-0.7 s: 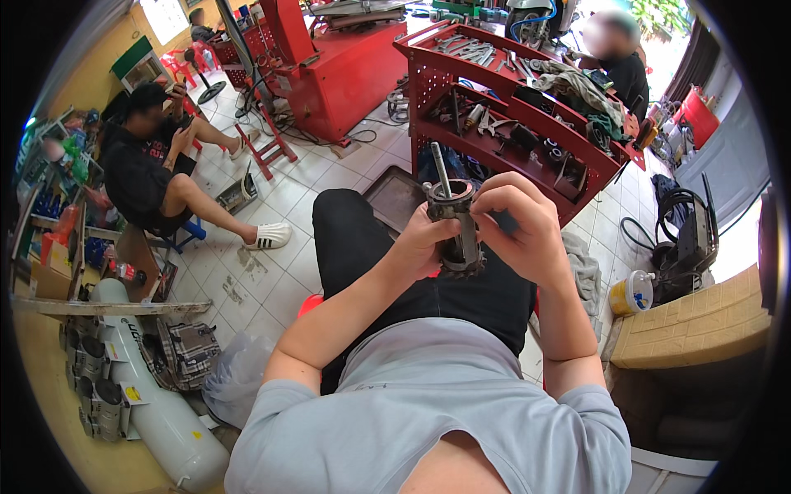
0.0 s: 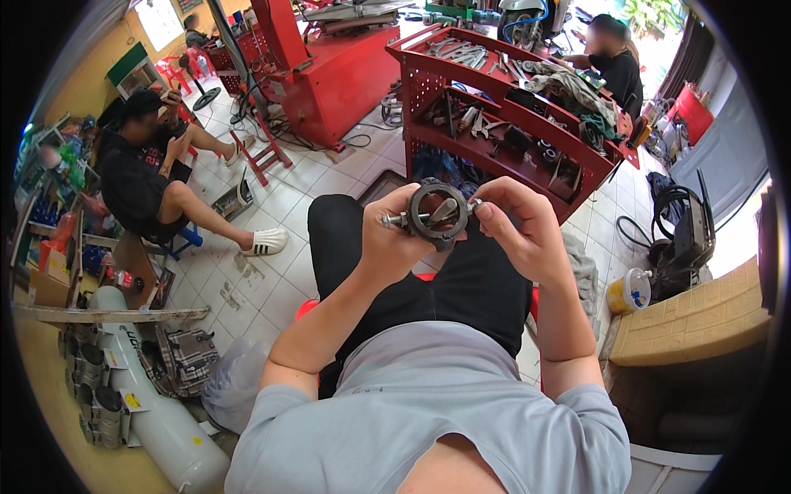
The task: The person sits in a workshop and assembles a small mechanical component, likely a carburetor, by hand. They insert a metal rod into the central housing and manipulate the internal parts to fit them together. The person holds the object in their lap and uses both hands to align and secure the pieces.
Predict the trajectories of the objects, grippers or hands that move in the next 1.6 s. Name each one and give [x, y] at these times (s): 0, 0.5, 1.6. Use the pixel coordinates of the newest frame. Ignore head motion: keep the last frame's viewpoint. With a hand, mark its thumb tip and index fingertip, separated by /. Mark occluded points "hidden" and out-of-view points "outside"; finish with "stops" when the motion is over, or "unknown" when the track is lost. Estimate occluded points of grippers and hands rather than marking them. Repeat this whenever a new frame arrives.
small silver bolt: [475, 205] [482, 223] [480, 221]
right hand: [475, 214]/[474, 202] [482, 225]/[483, 211] [480, 221]/[477, 221]

